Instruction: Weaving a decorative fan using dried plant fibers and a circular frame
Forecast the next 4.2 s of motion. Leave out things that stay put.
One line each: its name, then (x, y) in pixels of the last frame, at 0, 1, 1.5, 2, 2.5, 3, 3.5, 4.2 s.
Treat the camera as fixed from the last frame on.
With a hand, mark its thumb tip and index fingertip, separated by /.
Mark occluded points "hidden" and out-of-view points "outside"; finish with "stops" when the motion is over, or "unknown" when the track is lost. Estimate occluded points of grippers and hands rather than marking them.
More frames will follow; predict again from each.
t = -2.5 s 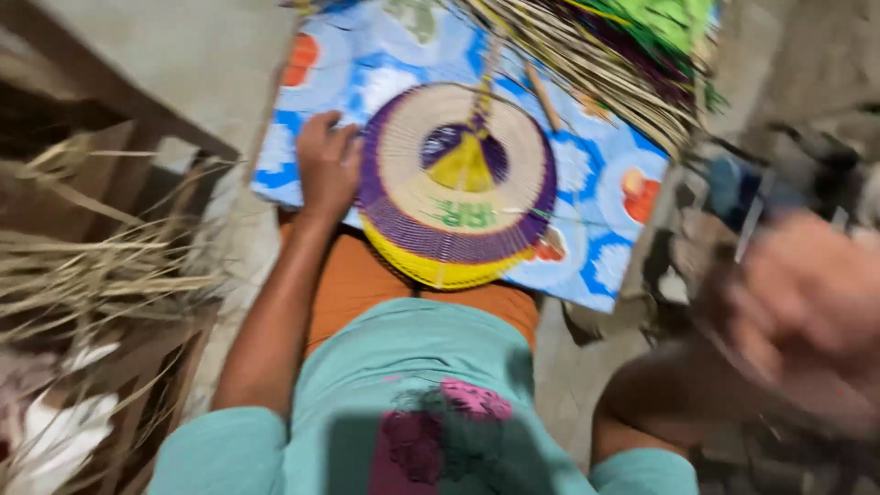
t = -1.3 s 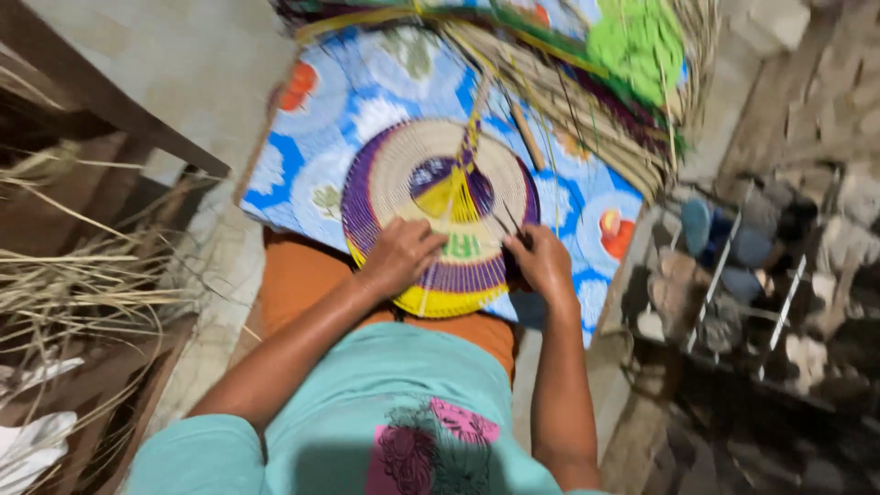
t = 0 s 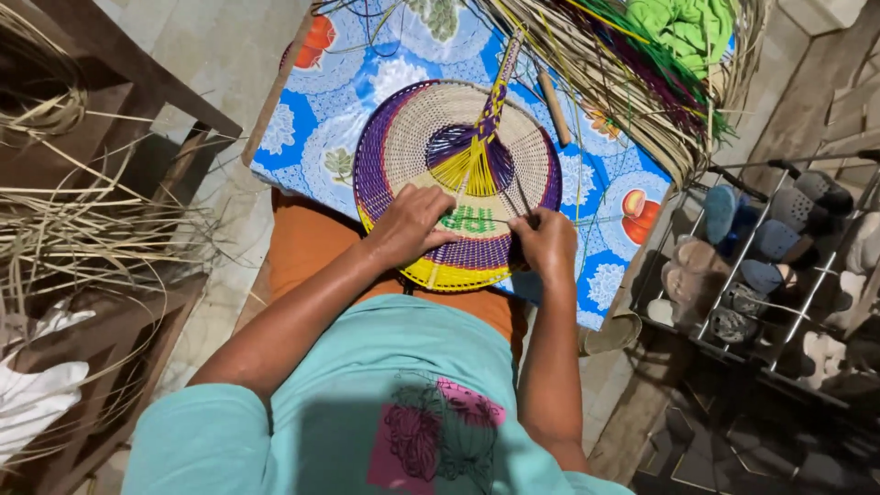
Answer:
small dark-bladed knife: (527, 206) (504, 206) (495, 198) (518, 204) (542, 209) (529, 206) (541, 220) (520, 215)
green fiber strand: (498, 221) (568, 222) (437, 224) (494, 220) (496, 221) (492, 221) (501, 220) (494, 223)
left hand: (458, 241)/(452, 209) (461, 221)/(449, 218) (415, 219)/(408, 221) (475, 221)/(472, 222) (451, 221)/(461, 216) (450, 221)/(463, 218) stops
right hand: (509, 223)/(523, 224) (498, 220)/(509, 217) (471, 216)/(507, 212) (510, 222)/(526, 220) (518, 220)/(530, 228) (512, 222)/(524, 230) (523, 228)/(544, 231) (518, 224)/(538, 226)

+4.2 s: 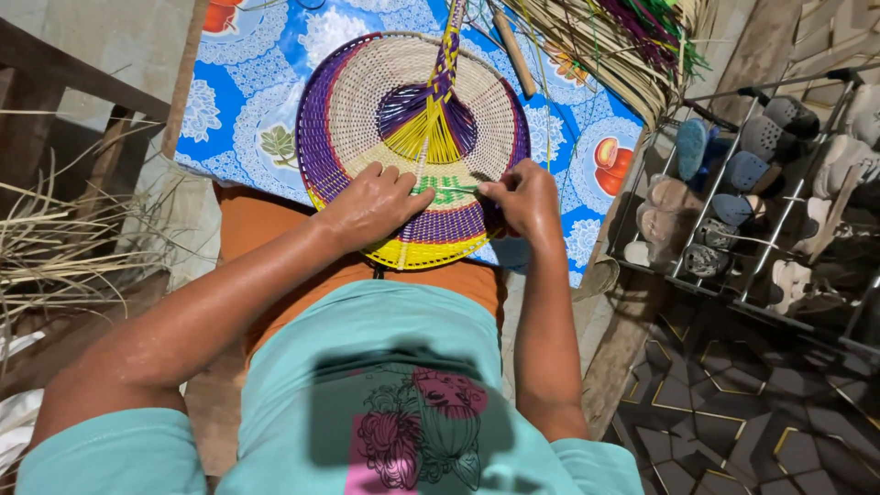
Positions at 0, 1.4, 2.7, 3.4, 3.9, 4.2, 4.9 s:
small dark-bladed knife: (488, 180) hidden hidden (505, 176) (520, 182) (505, 180) (506, 172)
green fiber strand: (462, 190) (440, 213) (442, 200) (461, 192) (468, 189) (472, 187) (466, 194)
left hand: (411, 196)/(432, 189) (422, 227)/(440, 217) (434, 208)/(424, 211) (408, 196)/(424, 193) (408, 196)/(432, 189) (409, 195)/(437, 186) (416, 202)/(434, 193)
right hand: (487, 190)/(508, 190) (445, 219)/(456, 216) (446, 205)/(453, 204) (485, 184)/(490, 191) (495, 186)/(508, 192) (499, 188)/(516, 193) (491, 194)/(509, 200)

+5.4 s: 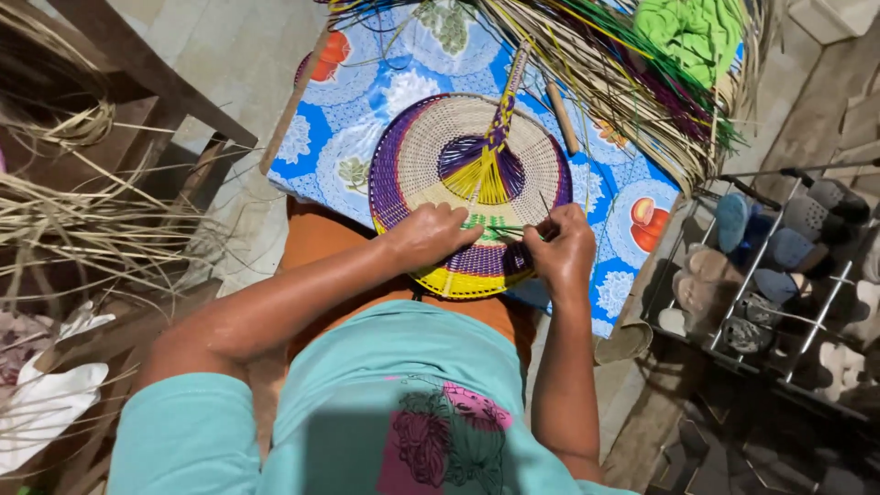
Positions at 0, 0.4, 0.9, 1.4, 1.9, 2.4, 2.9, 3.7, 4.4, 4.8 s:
small dark-bladed knife: (547, 210) (562, 222) (560, 222) (538, 224) (567, 223) (556, 208) (546, 222) (561, 213) (560, 209) (552, 219)
left hand: (458, 231)/(477, 227) (458, 230)/(476, 227) (460, 228)/(484, 224) (459, 230)/(486, 224) stops
right hand: (529, 232)/(541, 238) (539, 230)/(552, 235) (536, 233)/(551, 237) (534, 233)/(550, 240) (541, 234)/(554, 240) (543, 230)/(552, 238) (540, 233)/(556, 236) (545, 229)/(555, 237) (539, 234)/(553, 242) (539, 230)/(561, 237)

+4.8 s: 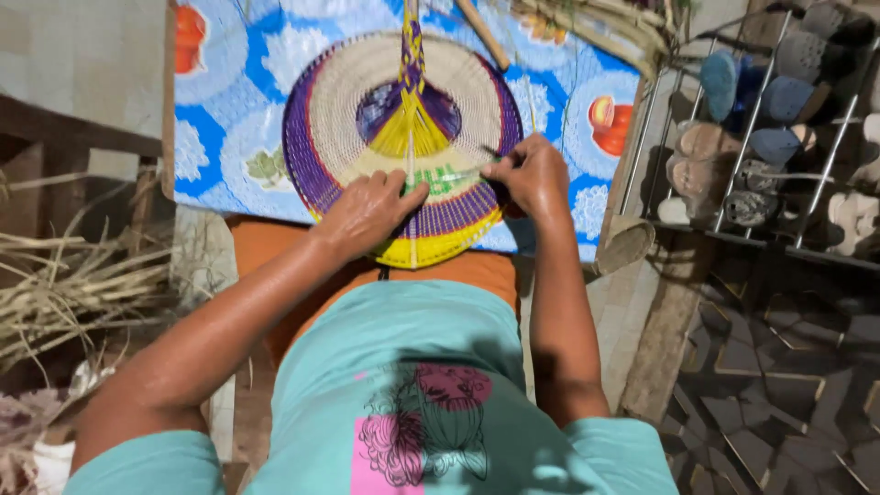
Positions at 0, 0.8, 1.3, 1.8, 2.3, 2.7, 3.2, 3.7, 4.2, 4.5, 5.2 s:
small dark-bladed knife: (495, 154) (439, 159) (442, 149) (456, 152) (464, 153) (464, 154) (465, 154) (466, 153) (475, 156) (448, 198) (444, 198)
green fiber strand: (465, 173) (427, 172) (418, 183) (379, 185) (356, 185) (348, 182) (347, 181) (348, 182) (355, 180) (401, 224) (425, 245)
left hand: (395, 193)/(430, 181) (401, 192)/(388, 190) (401, 194)/(393, 195) (362, 196)/(354, 196) (309, 195)/(299, 196) (295, 184)/(283, 184) (290, 183)/(283, 181) (292, 183)/(284, 183) (308, 206)/(311, 200) (386, 265)/(392, 257) (425, 294)/(428, 289)
right hand: (485, 170)/(510, 171) (450, 186)/(451, 168) (429, 183)/(452, 169) (459, 176)/(472, 169) (463, 173)/(471, 174) (462, 173)/(470, 174) (462, 173)/(469, 174) (463, 172)/(470, 173) (472, 171)/(473, 173) (459, 205)/(443, 193) (458, 204)/(446, 196)

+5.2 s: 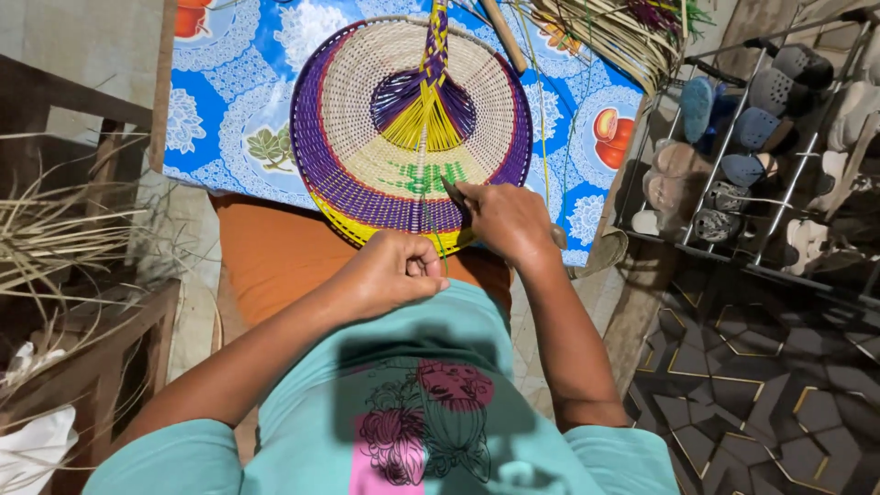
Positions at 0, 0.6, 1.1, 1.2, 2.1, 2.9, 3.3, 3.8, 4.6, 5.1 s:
round woven fan: (411, 136) (411, 136) (411, 136) (411, 136) (408, 138) (384, 128) (384, 128) (385, 130) (365, 131) (363, 130)
small dark-bladed knife: (455, 194) (448, 190) (484, 258) (488, 255) (520, 202) (506, 188) (507, 182) (501, 187) (490, 175) (480, 173)
green fiber strand: (439, 241) (454, 251) (467, 259) (469, 258) (473, 227) (566, 218) (565, 219) (559, 217) (570, 174) (558, 170)
left hand: (436, 291)/(438, 286) (489, 343)/(486, 343) (463, 278)/(462, 276) (465, 276)/(462, 272) (433, 267)/(427, 270) (373, 199)/(376, 161) (381, 200)/(365, 154) (423, 253)/(415, 254) (380, 215)/(383, 214) (384, 210)/(398, 199)
right hand: (470, 202)/(457, 192) (466, 206)/(460, 209) (463, 273)/(471, 275) (465, 268)/(482, 278) (486, 216)/(501, 221) (487, 175)/(489, 186) (484, 171)/(488, 183) (476, 180)/(482, 189) (468, 191)/(489, 200) (465, 191)/(480, 203)

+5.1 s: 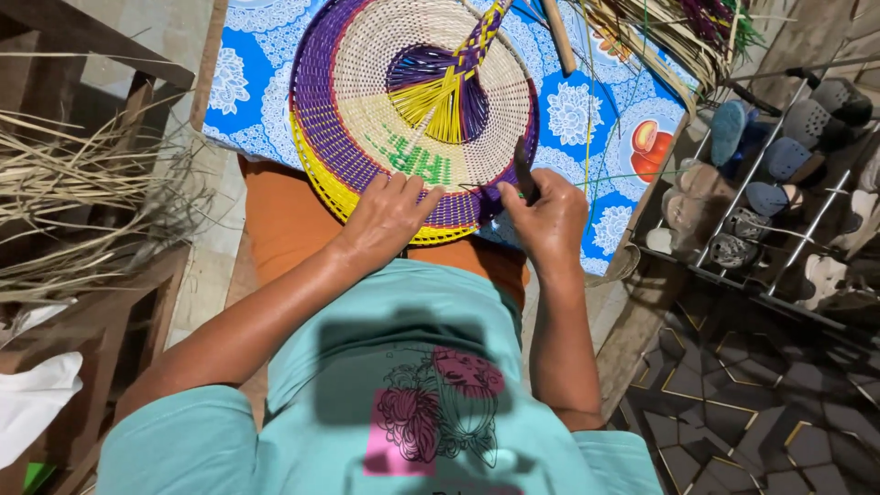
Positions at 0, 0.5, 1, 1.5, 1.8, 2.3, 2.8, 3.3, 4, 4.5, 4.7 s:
small dark-bladed knife: (524, 172) (528, 163) (524, 166) (527, 164) (529, 161) (529, 160) (494, 162) (490, 157) (492, 160) (503, 168) (517, 175)
green fiber strand: (605, 179) (605, 166) (475, 189) (476, 190) (479, 190) (476, 188) (463, 185) (442, 191) (418, 183) (390, 172) (388, 171)
left hand: (423, 198)/(438, 188) (424, 200)/(442, 189) (424, 200)/(440, 188) (423, 197)/(437, 186) (422, 198)/(437, 188) (425, 199)/(435, 189) (442, 195)/(431, 187) (409, 219)/(415, 203) (359, 178)/(352, 178) (332, 161)/(326, 164) (331, 162)/(327, 165)
right hand: (506, 188)/(520, 202) (506, 183)/(519, 193) (499, 189)/(517, 200) (502, 186)/(522, 197) (508, 184)/(519, 197) (497, 187)/(518, 195) (480, 184)/(496, 184) (464, 190)/(494, 185) (487, 183)/(494, 184) (494, 184)/(503, 186) (508, 190)/(512, 195)

